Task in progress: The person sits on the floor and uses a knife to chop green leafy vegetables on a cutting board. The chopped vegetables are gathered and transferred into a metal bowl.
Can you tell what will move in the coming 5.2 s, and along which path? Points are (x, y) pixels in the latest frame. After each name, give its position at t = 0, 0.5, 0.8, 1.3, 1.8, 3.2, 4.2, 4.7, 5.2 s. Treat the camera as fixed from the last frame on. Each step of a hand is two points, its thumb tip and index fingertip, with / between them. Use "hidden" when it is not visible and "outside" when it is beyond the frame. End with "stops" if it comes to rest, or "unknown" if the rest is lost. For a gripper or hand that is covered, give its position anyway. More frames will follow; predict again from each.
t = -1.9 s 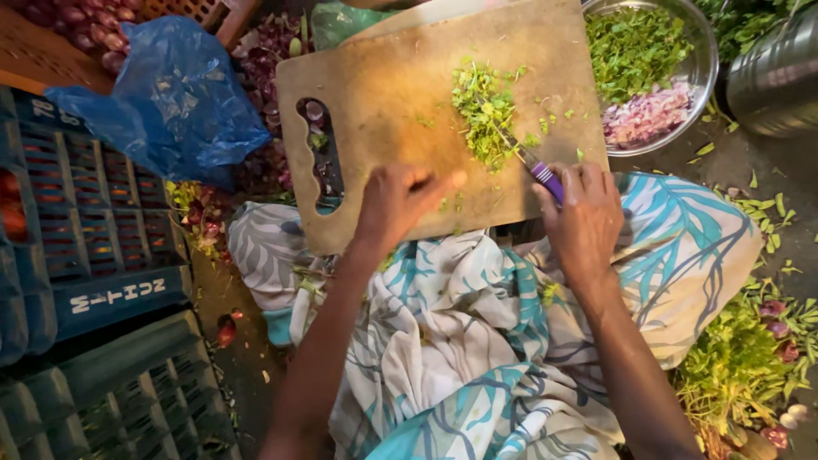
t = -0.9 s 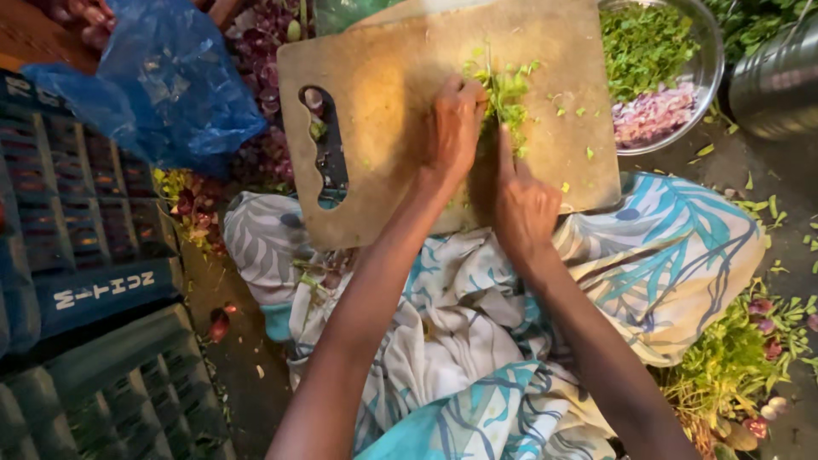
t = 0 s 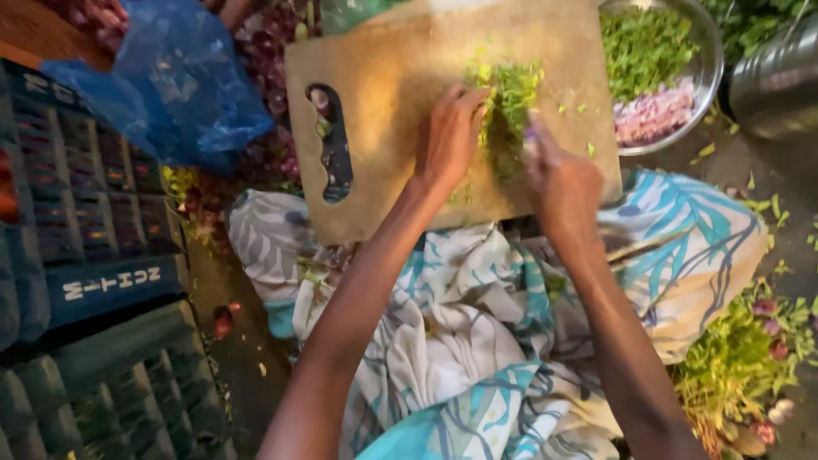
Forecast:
purple-handled knife: (527, 121) (515, 112) (508, 139) (526, 143) (509, 143) (507, 149) (563, 171) (514, 126) (518, 154)
chopped green herbs: (509, 96) (510, 87) (514, 112) (510, 108) (508, 107) (516, 111) (524, 107) (526, 87) (519, 107)
left hand: (485, 105)/(487, 88) (503, 129)/(505, 125) (495, 119)/(496, 112) (497, 143)/(501, 129) (488, 131)/(489, 125) (490, 134)/(490, 122) (479, 81)/(487, 63) (501, 126)/(503, 124) (496, 121)/(496, 124)
right hand: (534, 149)/(535, 114) (525, 168)/(526, 119) (517, 205)/(518, 148) (525, 200)/(529, 156) (518, 215)/(518, 161) (523, 204)/(518, 154) (563, 192)/(580, 155) (524, 192)/(522, 140) (534, 181)/(531, 131)

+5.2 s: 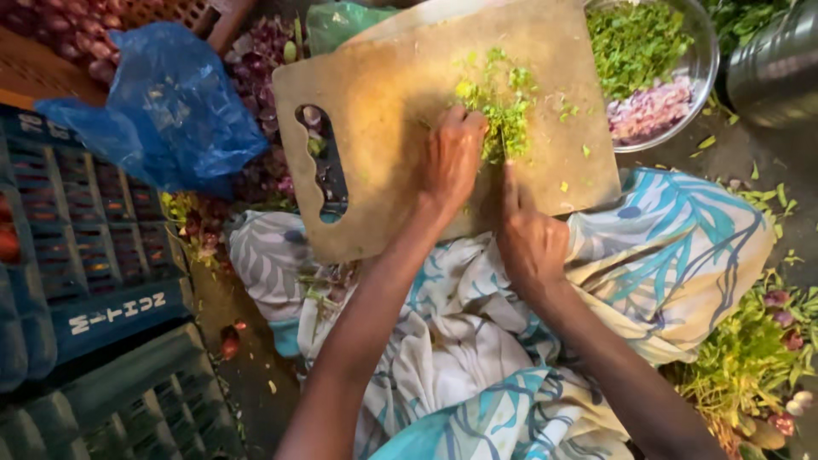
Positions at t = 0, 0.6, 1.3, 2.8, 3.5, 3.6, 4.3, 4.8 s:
purple-handled knife: (505, 151) (524, 151) (540, 137) (439, 161) (458, 145) stops
chopped green herbs: (501, 105) (508, 100) (522, 88) outside outside outside (656, 17) (626, 18)
left hand: (480, 120)/(480, 122) (430, 86)/(436, 64) (451, 239)/(438, 243) (408, 208)/(404, 191) (253, 207)/(244, 193) (252, 210)/(244, 196) (247, 207)/(242, 199) (247, 203)/(246, 197)
right hand: (521, 178)/(514, 128) (535, 199)/(539, 160) (539, 173)/(534, 150) outside (533, 103)/(536, 86) (613, 47)/(613, 27) (658, 18)/(652, 4) (661, 46)/(643, 11)

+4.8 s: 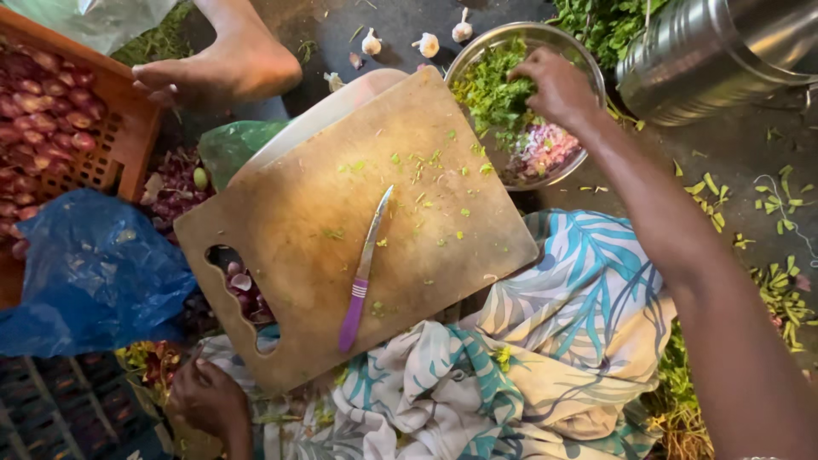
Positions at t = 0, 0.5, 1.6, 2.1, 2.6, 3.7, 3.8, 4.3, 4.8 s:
chopped green herbs: (496, 89) (504, 93) (809, 172) (759, 191) stops
round metal bowl: (525, 106) (525, 106) (812, 198) (784, 215) stops
large coriander bunch with roots: (677, 390) (677, 390) (677, 390) (677, 390) (699, 333) (807, 382) outside (700, 373) (563, 332)
right hand: (537, 102)/(509, 78) (599, 97)/(600, 81) outside outside (654, 382)/(698, 332) (727, 411)/(757, 387) (724, 414)/(756, 392) (629, 410)/(655, 377) (612, 388)/(649, 363)

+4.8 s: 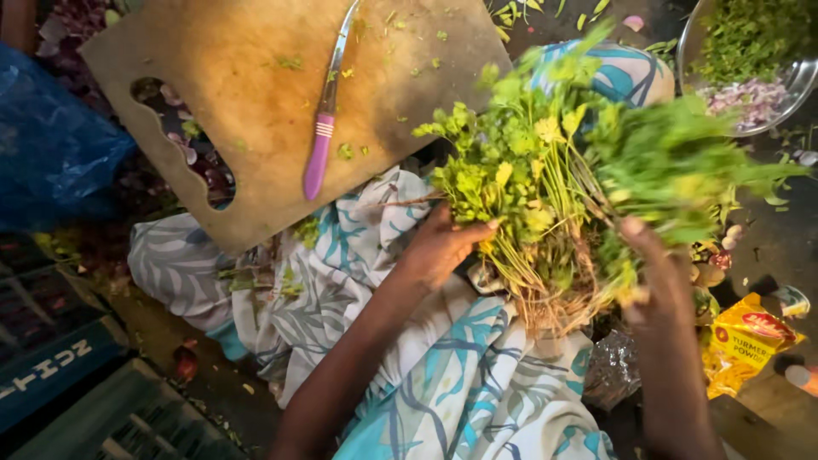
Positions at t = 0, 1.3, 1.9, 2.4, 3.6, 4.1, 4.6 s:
large coriander bunch with roots: (562, 185) (519, 180) (519, 184) (531, 194) (525, 197) (525, 211) (534, 208)
left hand: (499, 226)/(496, 197) (495, 233)/(508, 208) (519, 251)/(511, 212) (490, 231)/(496, 216) (452, 263)/(472, 236) (507, 291)/(501, 266) (513, 284)/(509, 256)
right hand: (613, 234)/(648, 213) (523, 245)/(539, 188) (575, 216)/(584, 188) (738, 226)/(719, 231) (547, 273)/(565, 243) (545, 292)/(562, 276) (554, 279)/(587, 251)

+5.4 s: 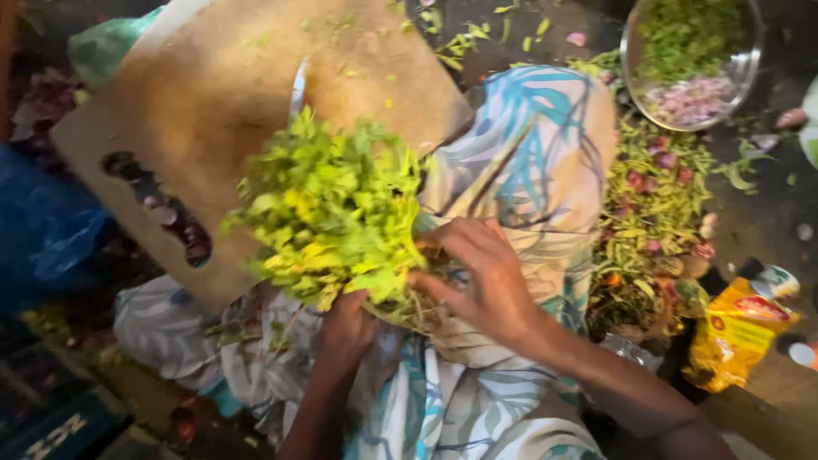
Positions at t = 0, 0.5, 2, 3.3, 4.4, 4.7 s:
purple-handled knife: (298, 96) (298, 96) (307, 163) (296, 86) (305, 79) (331, 74)
large coriander bunch with roots: (339, 217) (342, 228) (48, 375) (227, 163) (221, 168) (234, 167)
small coriander sprig: hidden (420, 194) (348, 86) stops
left hand: (382, 299)/(390, 266) (338, 285)/(355, 275) (90, 417)/(91, 388) (306, 228)/(207, 155) (218, 214)/(150, 189) (221, 176)/(196, 158)
right hand: (435, 269)/(435, 237) (440, 222)/(417, 217) (284, 239)/(267, 206) (258, 151)/(245, 133) (281, 146)/(273, 132) (289, 148)/(282, 125)

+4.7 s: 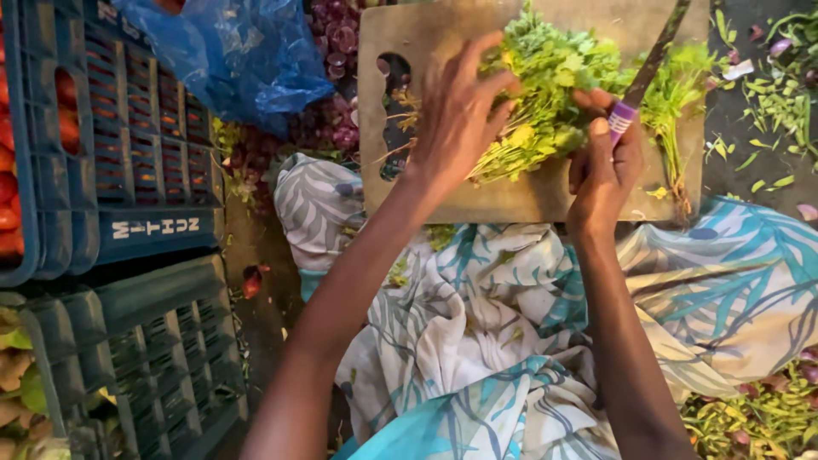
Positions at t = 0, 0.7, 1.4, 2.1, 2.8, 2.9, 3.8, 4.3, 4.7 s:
purple-handled knife: (636, 89) (614, 92) (637, 118) (580, 148) (620, 167) (625, 168) (624, 123) (622, 117) (581, 141)
large coriander bunch with roots: (537, 102) (518, 105) (518, 105) (529, 112) (534, 100) (534, 103) (538, 111) (535, 102) (535, 98)
left hand: (507, 100)/(512, 75) (505, 44)/(507, 18) (449, 74)/(431, 74) (489, 127)/(483, 111) (514, 128)/(456, 43) (513, 124)/(457, 32) (516, 66)/(513, 39) (494, 132)/(530, 105) (496, 134)/(478, 129)
right hand: (601, 122)/(598, 101) (590, 126)/(583, 107) (602, 152)/(601, 135) (536, 165)/(560, 150) (593, 159)/(606, 158) (584, 158)/(601, 161) (596, 144)/(588, 138) (589, 141)/(583, 135) (553, 147)/(564, 127)

